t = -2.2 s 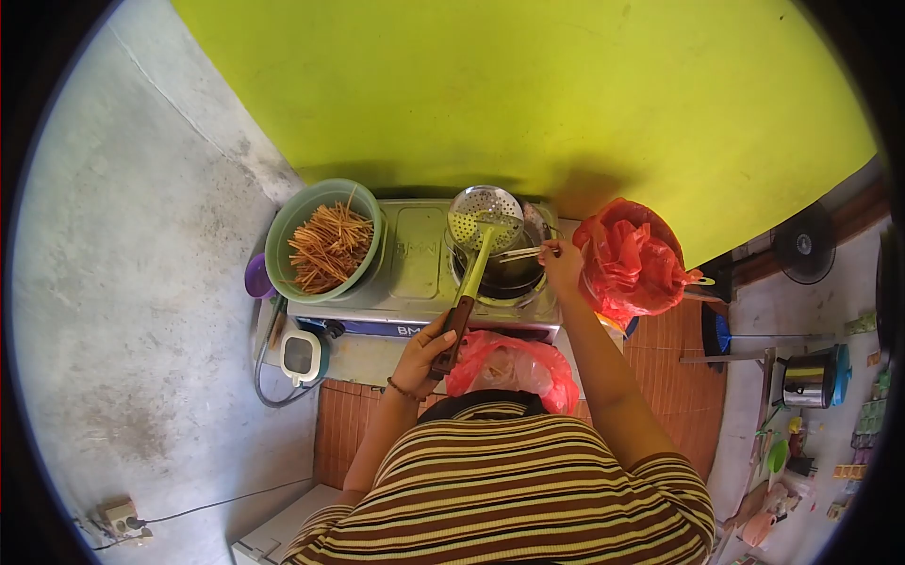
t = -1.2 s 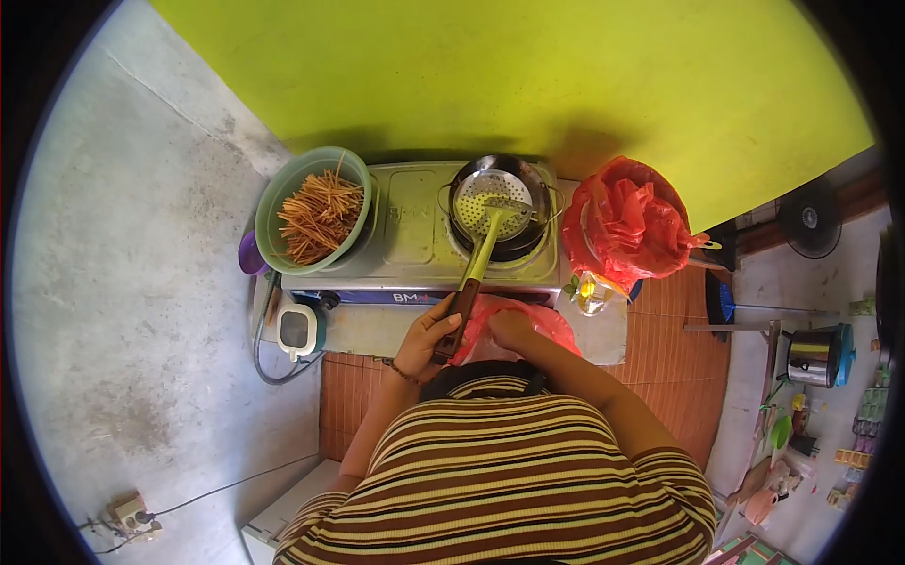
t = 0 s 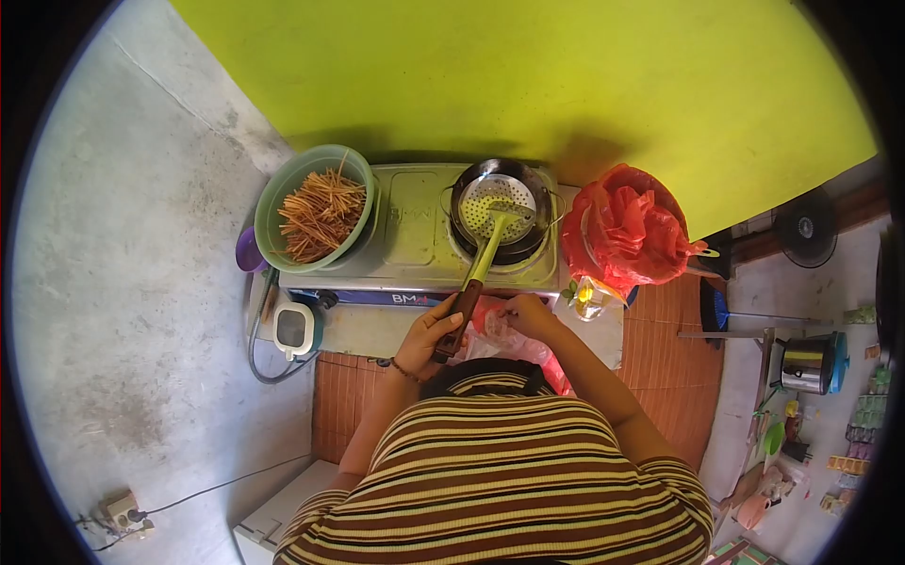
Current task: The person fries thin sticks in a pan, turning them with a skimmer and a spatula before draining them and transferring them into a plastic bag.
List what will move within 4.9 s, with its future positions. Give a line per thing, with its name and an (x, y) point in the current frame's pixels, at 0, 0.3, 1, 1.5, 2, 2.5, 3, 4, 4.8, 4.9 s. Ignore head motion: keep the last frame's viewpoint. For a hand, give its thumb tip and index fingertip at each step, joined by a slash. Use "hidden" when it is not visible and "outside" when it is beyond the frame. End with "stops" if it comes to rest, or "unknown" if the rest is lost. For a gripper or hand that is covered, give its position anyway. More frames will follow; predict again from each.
perforated metal skimmer with black handle: (491, 227) (484, 214) (467, 206) (454, 205) (473, 212) (487, 220) (490, 223) (492, 219) (483, 223) (485, 215)
slotted metal spatula with brown handle: (478, 268) (473, 256) (455, 246) (442, 248) (459, 252) (472, 260) (475, 262) (480, 258) (519, 257) (528, 261)
red plastic carrier bag: (516, 342) (504, 329) (504, 329) (501, 322) (502, 327) (510, 333) stops
clear plastic bag of raw sticks: (506, 340) (500, 330) (500, 330) (492, 329) (485, 329) (496, 344) (498, 343) (502, 342) (516, 338) (516, 338)
small bunch of thin sticks: (501, 314) (511, 297) (510, 212) (510, 212) (510, 212) hidden hidden hidden hidden hidden
left hand: (458, 316)/(466, 297) (453, 303)/(458, 284) (433, 292)/(442, 275) (419, 296)/(429, 275) (435, 297)/(445, 279) (447, 304)/(458, 286) (452, 306)/(464, 287) (460, 302)/(468, 286) (487, 308)/(487, 284) (488, 310)/(490, 285)
right hand: (506, 318)/(502, 313) (525, 285)/(524, 279) (530, 246)/(535, 241) (444, 348)/(435, 342) (491, 346)/(502, 338) (509, 345)/(505, 337) (513, 346)/(513, 339) (521, 338)/(515, 336) (531, 291)/(536, 277) (540, 295)/(545, 278)

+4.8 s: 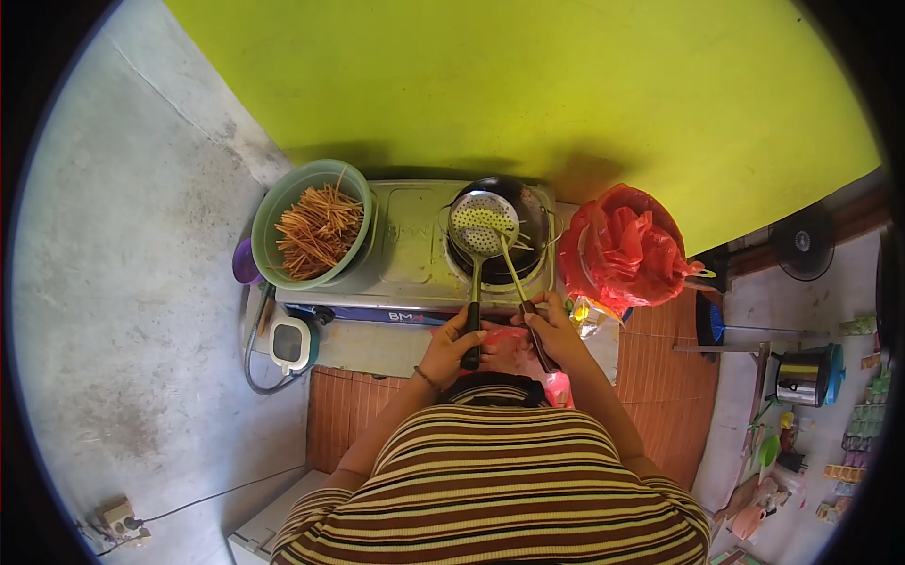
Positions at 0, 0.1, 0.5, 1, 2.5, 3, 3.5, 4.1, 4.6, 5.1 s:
perforated metal skimmer with black handle: (481, 247) (483, 239) (480, 224) (467, 213) (473, 216) (468, 215) (459, 216) (452, 223) (483, 245) (487, 246)
slotted metal spatula with brown handle: (516, 281) (525, 286) (573, 286) (519, 288) (560, 257) (550, 273) (534, 274) (554, 266) (555, 255) (549, 254)
small bunch of thin sticks: (520, 242) (520, 242) (520, 242) (506, 240) (501, 247) (495, 244) (491, 231) (519, 212) (490, 222) (497, 220)
left hand: (483, 333)/(484, 307) (484, 334)/(486, 309) (464, 326)/(465, 292) (453, 312)/(450, 282) (453, 323)/(460, 302) (448, 321)/(455, 299) (444, 320)/(446, 291) (449, 323)/(450, 299) (461, 333)/(469, 320) (465, 334)/(474, 322)
right hand: (527, 315)/(533, 301) (536, 321)/(542, 302) (571, 324)/(578, 301) (538, 340)/(539, 317) (575, 293)/(573, 288) (578, 289)/(575, 296) (552, 305)/(547, 294) (575, 310)/(570, 295) (581, 309)/(583, 280) (572, 317)/(570, 287)

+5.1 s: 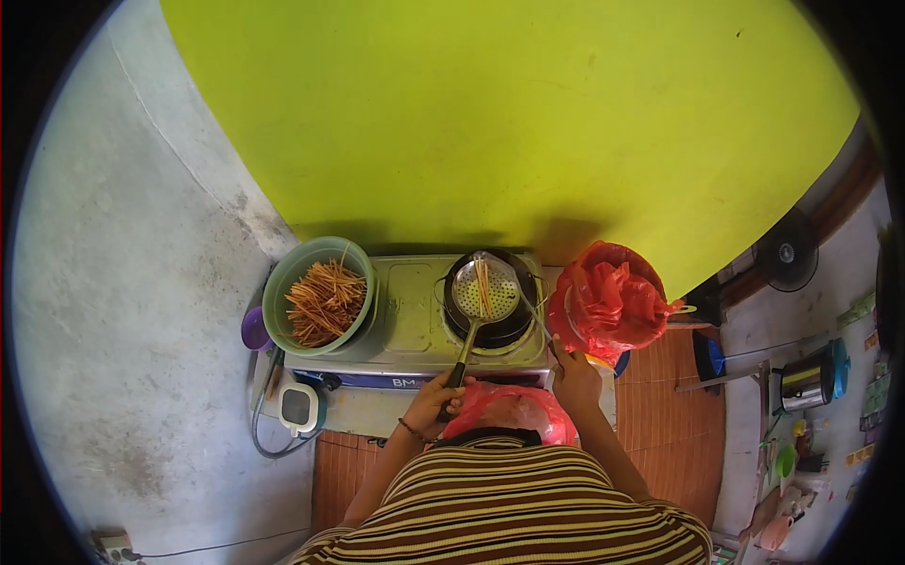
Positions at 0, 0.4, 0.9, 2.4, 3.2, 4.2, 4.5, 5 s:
perforated metal skimmer with black handle: (478, 311) (480, 312) (485, 313) (478, 320) (485, 323) (475, 327) stops
slotted metal spatula with brown handle: (534, 314) (537, 323) (541, 335) (476, 354) (481, 361) (469, 369) stops
small bunch of thin sticks: (484, 287) (485, 285) (487, 285) (480, 291) (490, 301) (481, 306) (486, 310) (484, 313)
left hand: (463, 390)/(471, 379) (464, 390)/(473, 379) (470, 390)/(480, 379) (476, 405)/(481, 383) (477, 408)/(483, 389) (465, 416)/(470, 394) stops
right hand: (561, 368)/(556, 340) (559, 373)/(555, 346) (554, 374)/(560, 345) (518, 377)/(514, 370) (488, 389)/(498, 390) (491, 445)/(481, 438) (484, 443)/(489, 440) (500, 435)/(501, 434)

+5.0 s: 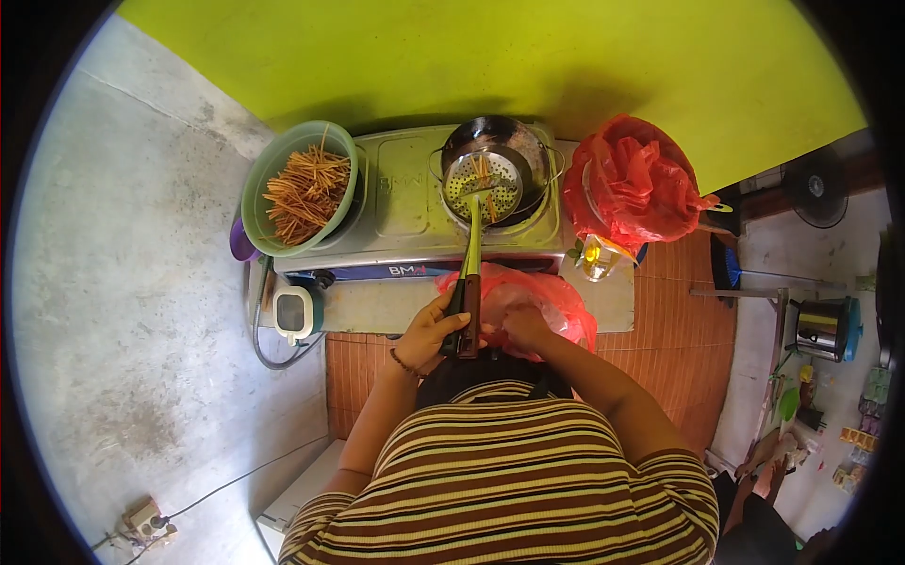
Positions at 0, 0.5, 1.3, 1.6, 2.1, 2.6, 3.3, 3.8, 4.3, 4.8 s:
perforated metal skimmer with black handle: (478, 208) (490, 210) (483, 200) (490, 191) (490, 185) (482, 179) (492, 177) (493, 176) (490, 178) (484, 175)
slotted metal spatula with brown handle: (472, 258) (484, 260) (476, 252) (479, 243) (482, 240) (475, 234) (485, 231) (485, 231) (482, 230) (477, 229)
red plastic carrier bag: (525, 311) (528, 312) (529, 303) (538, 298) (537, 293) stops
clear plastic bag of raw sticks: (519, 309) (521, 310) (526, 303) (534, 295) (519, 299) (515, 305) (519, 289) (524, 297) (517, 282) (516, 296)
small bunch of thin sticks: (485, 182) (496, 186) (490, 175) (499, 166) (499, 161) (490, 156) (501, 154) (501, 153) (499, 155) (493, 153)
left hand: (467, 316)/(475, 290) (474, 319)/(482, 295) (466, 314)/(473, 283) (468, 307)/(475, 277) (469, 302)/(476, 270) (465, 297)/(472, 268) (472, 291)/(479, 263) (473, 291)/(478, 262) (468, 289)/(476, 263) (465, 291)/(474, 263)
right hand: (509, 327)/(511, 326) (498, 349)/(495, 332) (523, 360)/(526, 353) (501, 323)/(502, 311) (506, 334)/(513, 331) (534, 328)/(548, 316) (524, 284)/(516, 270) (568, 303)/(564, 299) (539, 274)/(534, 272) (536, 307)/(530, 304)

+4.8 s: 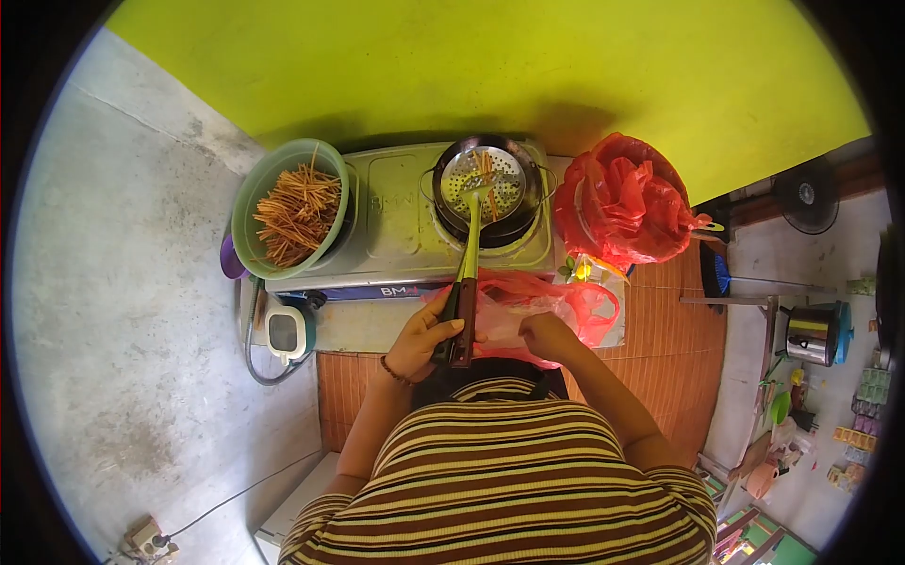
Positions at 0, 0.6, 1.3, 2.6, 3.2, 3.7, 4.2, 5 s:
small bunch of thin sticks: hidden hidden hidden hidden hidden hidden (509, 323) (565, 310)
right hand: (528, 329)/(522, 326) (544, 300)/(550, 287) (512, 286)/(515, 284) (521, 320)/(518, 315) (521, 325)/(522, 324) (520, 328)/(520, 328) (517, 340)/(518, 339) (596, 291)/(588, 288)

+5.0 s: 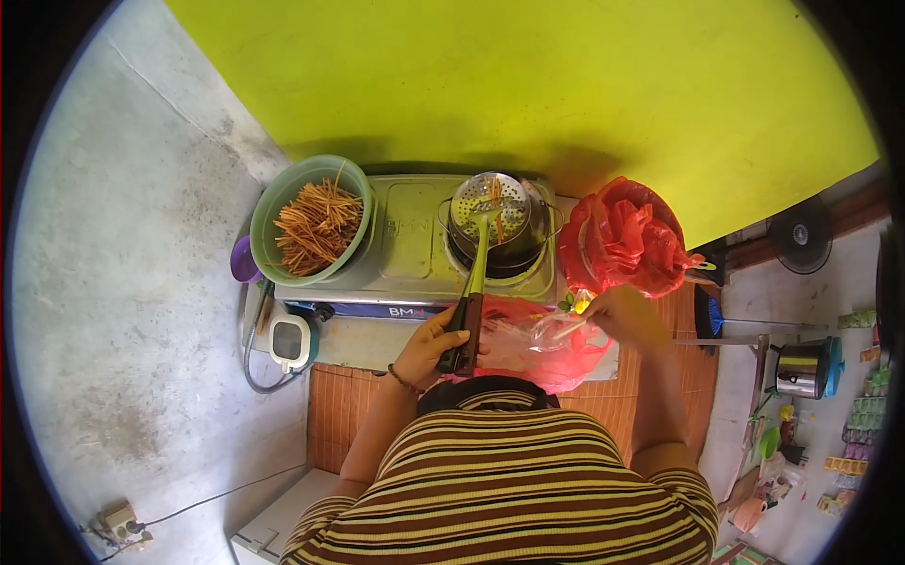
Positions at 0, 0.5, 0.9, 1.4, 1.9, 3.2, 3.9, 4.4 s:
perforated metal skimmer with black handle: (485, 229) (485, 215) (489, 219) (497, 234) (478, 226) (457, 218) stops
slotted metal spatula with brown handle: (479, 275) (477, 261) (487, 265) (517, 276) (547, 259) (537, 266) (535, 241) (558, 258)
small bunch of thin sticks: (496, 206) (496, 193) (499, 196) (503, 204) (482, 198) (460, 189) stops
small bunch of thin sticks: (571, 328) (513, 233) (510, 236) (506, 242) (500, 249) stops
left hand: (466, 334)/(475, 308) (463, 321)/(473, 295) (480, 323)/(487, 300) (493, 334)/(496, 308) (480, 327)/(485, 313) (454, 316)/(461, 306) stops
right hand: (596, 318)/(588, 316) (524, 239)/(524, 231) (509, 282)/(508, 288) (514, 303)/(507, 306) (547, 309)/(552, 282) (564, 317)/(565, 290) (559, 285)/(555, 260) (589, 295)/(581, 274)

